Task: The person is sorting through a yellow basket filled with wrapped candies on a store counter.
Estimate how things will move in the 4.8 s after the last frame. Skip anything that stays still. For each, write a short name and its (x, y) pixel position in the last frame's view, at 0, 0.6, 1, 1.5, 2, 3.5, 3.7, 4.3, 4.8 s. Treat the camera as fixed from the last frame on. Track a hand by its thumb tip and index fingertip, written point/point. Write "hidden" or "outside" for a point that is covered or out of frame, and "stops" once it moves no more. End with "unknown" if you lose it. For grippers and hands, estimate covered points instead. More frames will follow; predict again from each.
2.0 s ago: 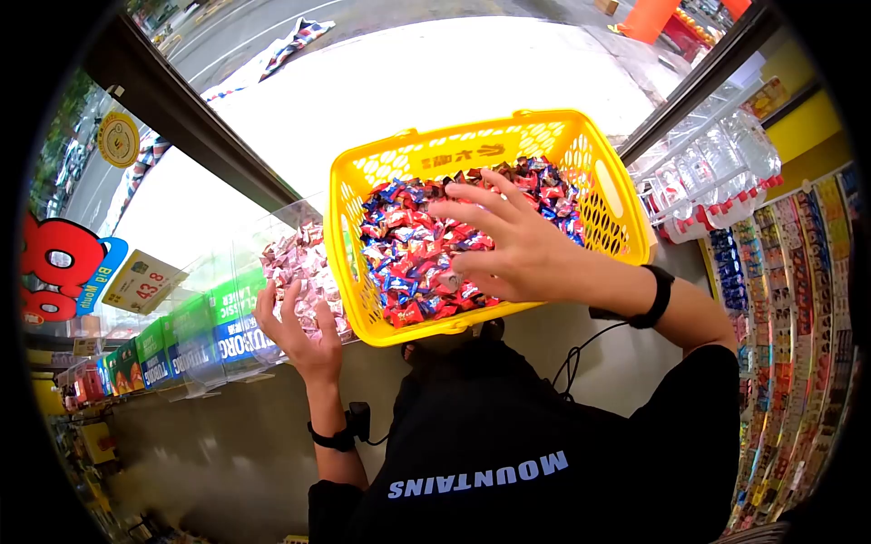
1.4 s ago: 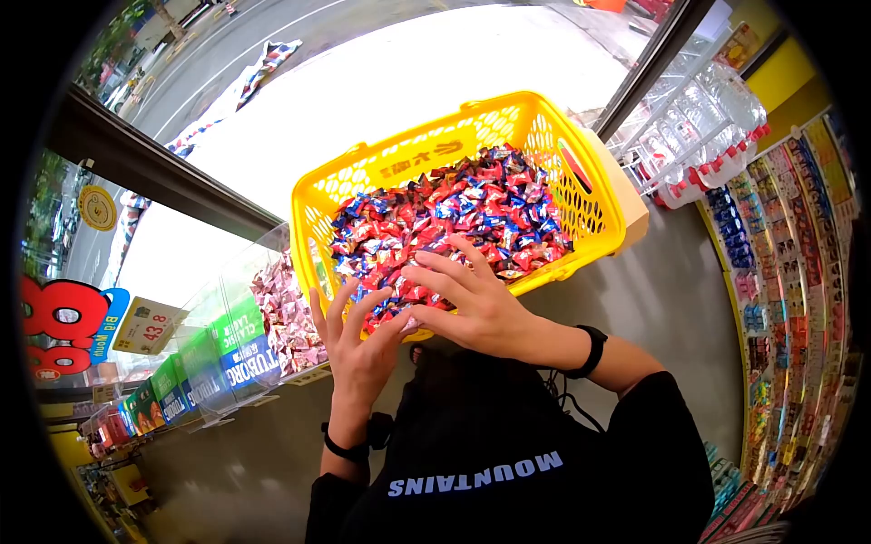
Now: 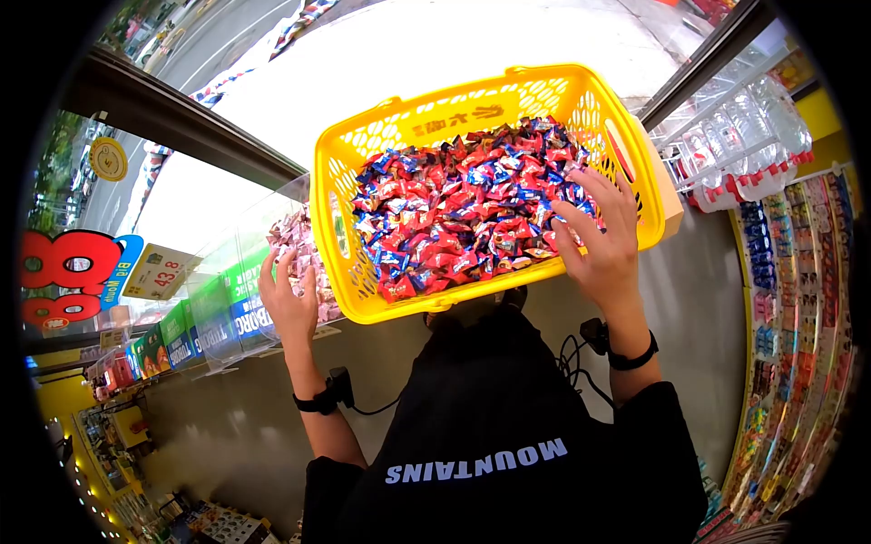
pink wrapped candy: hidden hidden hidden hidden hidden (498, 282) (471, 274) (385, 278) (285, 276)
left hand: (308, 270)/(291, 253) (455, 155)/(467, 117) (578, 171)/(592, 154) (511, 220)/(519, 216) (540, 245)/(548, 225) (484, 290)/(495, 277) (438, 281)/(458, 271) (366, 288)/(368, 280) (291, 270)/(284, 266)
right hand: (559, 222)/(558, 207) (624, 208)/(627, 189) (628, 223)/(636, 207) (623, 222)/(632, 207) (624, 222)/(628, 207) (481, 277)/(486, 258) (460, 276)/(460, 257) (423, 274)/(414, 265) (432, 262)/(418, 246)

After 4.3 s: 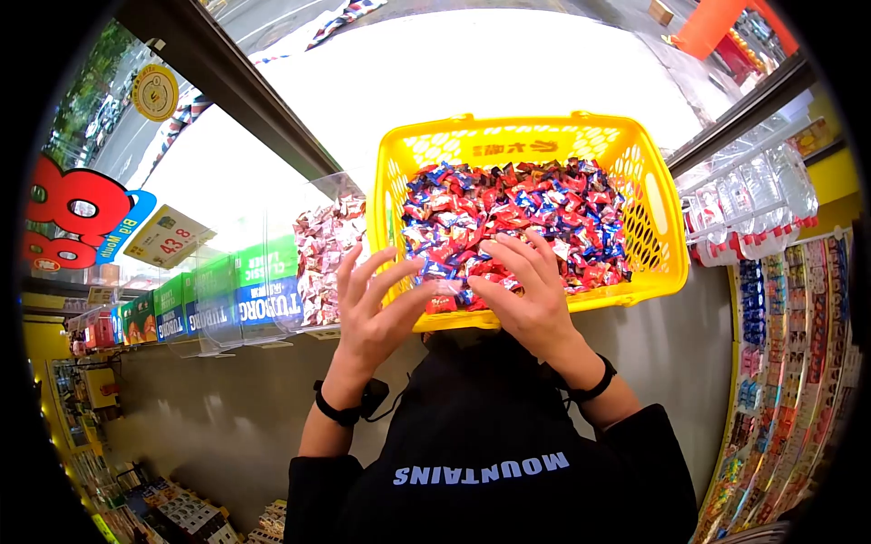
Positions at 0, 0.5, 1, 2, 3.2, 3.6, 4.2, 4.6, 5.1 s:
pink wrapped candy: (446, 287) (315, 268) hidden hidden hidden hidden hidden hidden hidden
left hand: (420, 294)/(430, 286) (323, 263)/(316, 257) (414, 248)/(411, 214) (444, 268)/(448, 246) (342, 285)/(334, 282) (349, 248)/(345, 228) (634, 210)/(641, 193) (606, 218)/(613, 207) (634, 246)/(640, 240)
right hand: (485, 289)/(479, 279) (492, 279)/(486, 262) (538, 272)/(542, 250) (567, 246)/(568, 238) (590, 279)/(596, 266) (642, 262)/(650, 250) (665, 257)/(672, 246) (661, 257)/(667, 247) (651, 261)/(669, 247)

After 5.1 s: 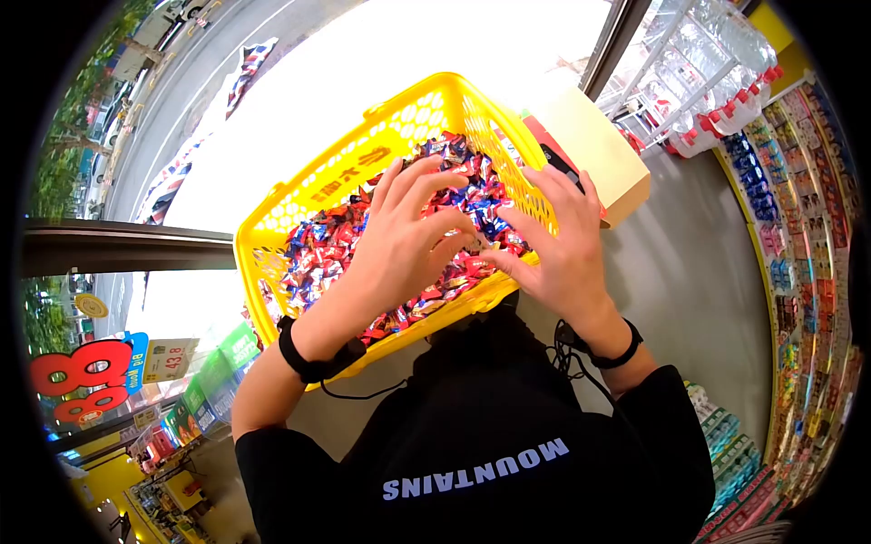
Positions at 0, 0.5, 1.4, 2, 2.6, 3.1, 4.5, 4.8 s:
pink wrapped candy: (475, 246) (379, 332) (335, 356) (245, 345) hidden hidden hidden hidden
left hand: (462, 241)/(462, 232) (361, 337)/(352, 332) (331, 358)/(322, 350) (250, 352)/(245, 352) (276, 357)/(265, 344) (305, 364)/(299, 344) (407, 240)/(417, 202) (411, 240)/(411, 200)
right hand: (491, 249)/(509, 220) (388, 337)/(384, 321) (341, 351)/(333, 345) (340, 342)/(325, 337) (341, 341)/(327, 335) (389, 314)/(378, 306) (506, 229)/(496, 207) (506, 230)/(496, 205)

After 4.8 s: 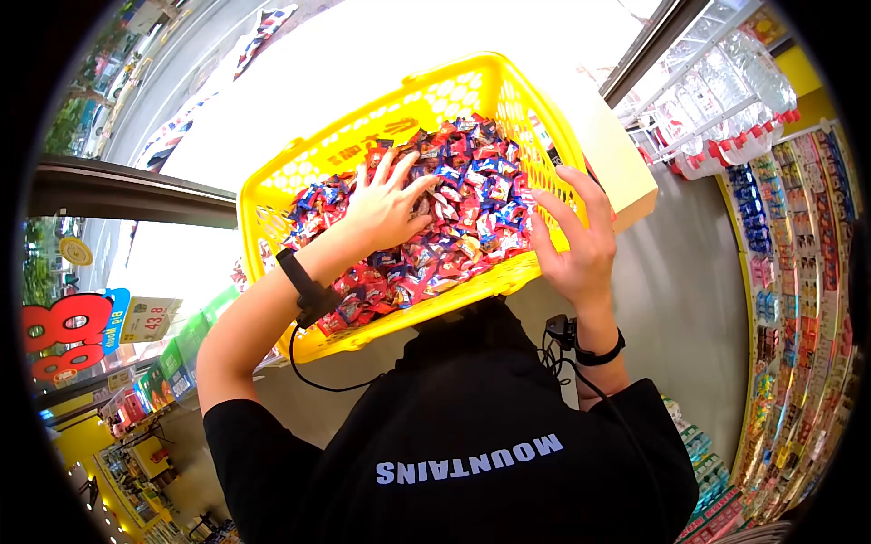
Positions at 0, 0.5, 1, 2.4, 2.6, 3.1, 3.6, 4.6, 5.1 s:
pink wrapped candy: hidden hidden (502, 226) (249, 323) hidden hidden hidden hidden hidden
pink wrapped candy: hidden hidden hidden hidden hidden hidden hidden (443, 183) (379, 256)
left hand: (428, 217)/(433, 176) (486, 244)/(483, 211) (499, 235)/(496, 217) (254, 323)/(249, 329) (254, 321)/(238, 316) (287, 306)/(265, 282) (299, 311)/(276, 291) (294, 311)/(274, 296) (283, 313)/(265, 297)
right hand: (539, 217)/(538, 190) (539, 218)/(539, 194) (537, 219)/(539, 197) (450, 243)/(445, 231) (454, 237)/(450, 223) (465, 230)/(462, 216) (438, 220)/(443, 195) (455, 183)/(463, 176) (398, 257)/(403, 249)

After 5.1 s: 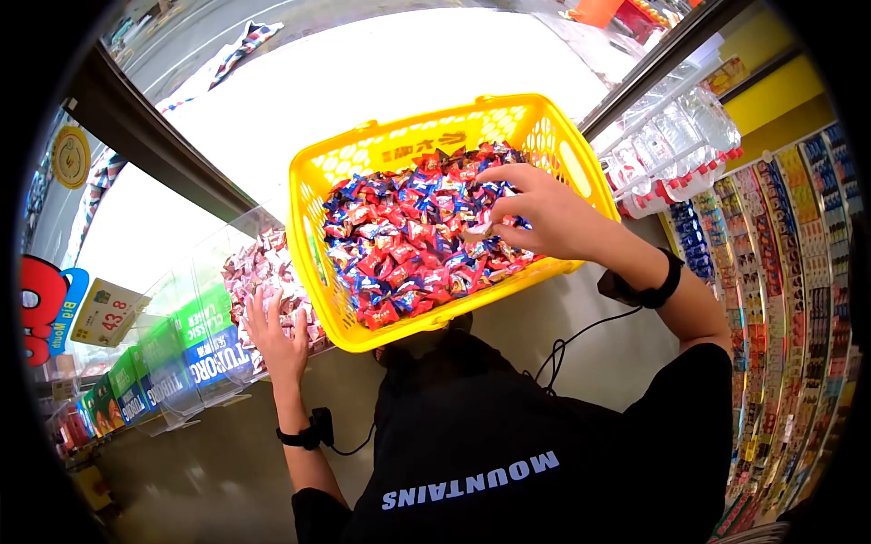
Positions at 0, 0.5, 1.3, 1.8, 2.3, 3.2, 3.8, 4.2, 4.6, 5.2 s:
pink wrapped candy: (476, 231) (398, 325) (402, 323) (256, 312) hidden hidden hidden hidden hidden hidden
pink wrapped candy: hidden hidden hidden hidden hidden hidden (447, 234) (399, 308) (395, 303) (263, 308)
left hand: (298, 313)/(278, 293) (397, 337)/(386, 318) (398, 332)/(393, 316) (264, 316)/(257, 321) (302, 299)/(278, 282) (310, 295)/(295, 281) (296, 300)/(283, 285) (369, 317)/(355, 293) (383, 312)/(382, 301) (272, 311)/(266, 313)
right hand: (499, 231)/(501, 226) (425, 322)/(425, 315) (419, 324)/(420, 312) (443, 297)/(443, 286) (443, 296)/(447, 283) (485, 220)/(481, 209) (455, 240)/(461, 224) (408, 315)/(413, 299) (404, 303)/(405, 290) (415, 289)/(406, 277)

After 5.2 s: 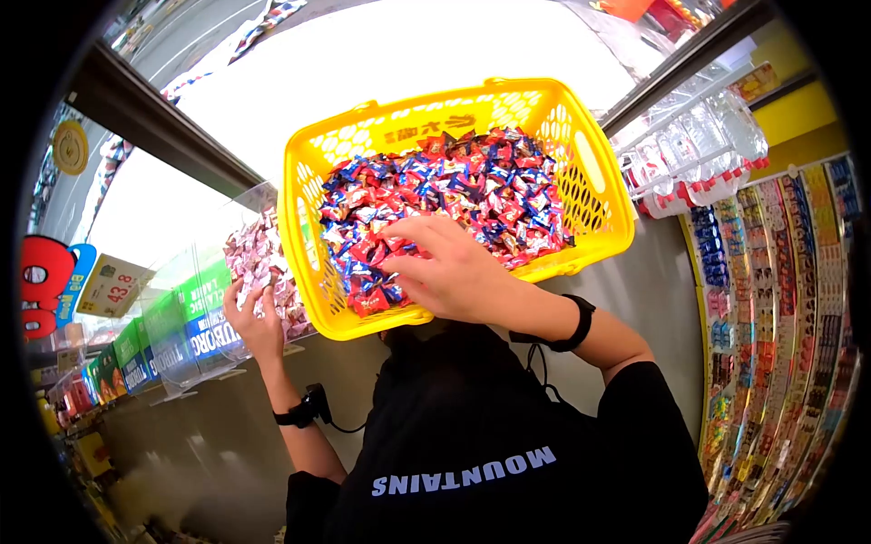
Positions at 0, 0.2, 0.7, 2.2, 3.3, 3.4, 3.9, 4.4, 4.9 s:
pink wrapped candy: hidden hidden hidden (394, 319) (368, 294) (281, 282) (259, 298) (259, 303) hidden
left hand: (267, 290)/(262, 292) (276, 297)/(269, 301) (280, 294)/(255, 279) (393, 315)/(390, 303) (362, 296)/(356, 288) (282, 284)/(277, 280) (264, 300)/(257, 304) (264, 302)/(253, 306) (270, 299)/(250, 280)
right hand: (402, 280)/(391, 267) (433, 258)/(420, 242) (508, 195)/(508, 180) (406, 320)/(395, 303) (411, 297)/(407, 276) (415, 284)/(406, 266) (416, 279)/(406, 267) stops

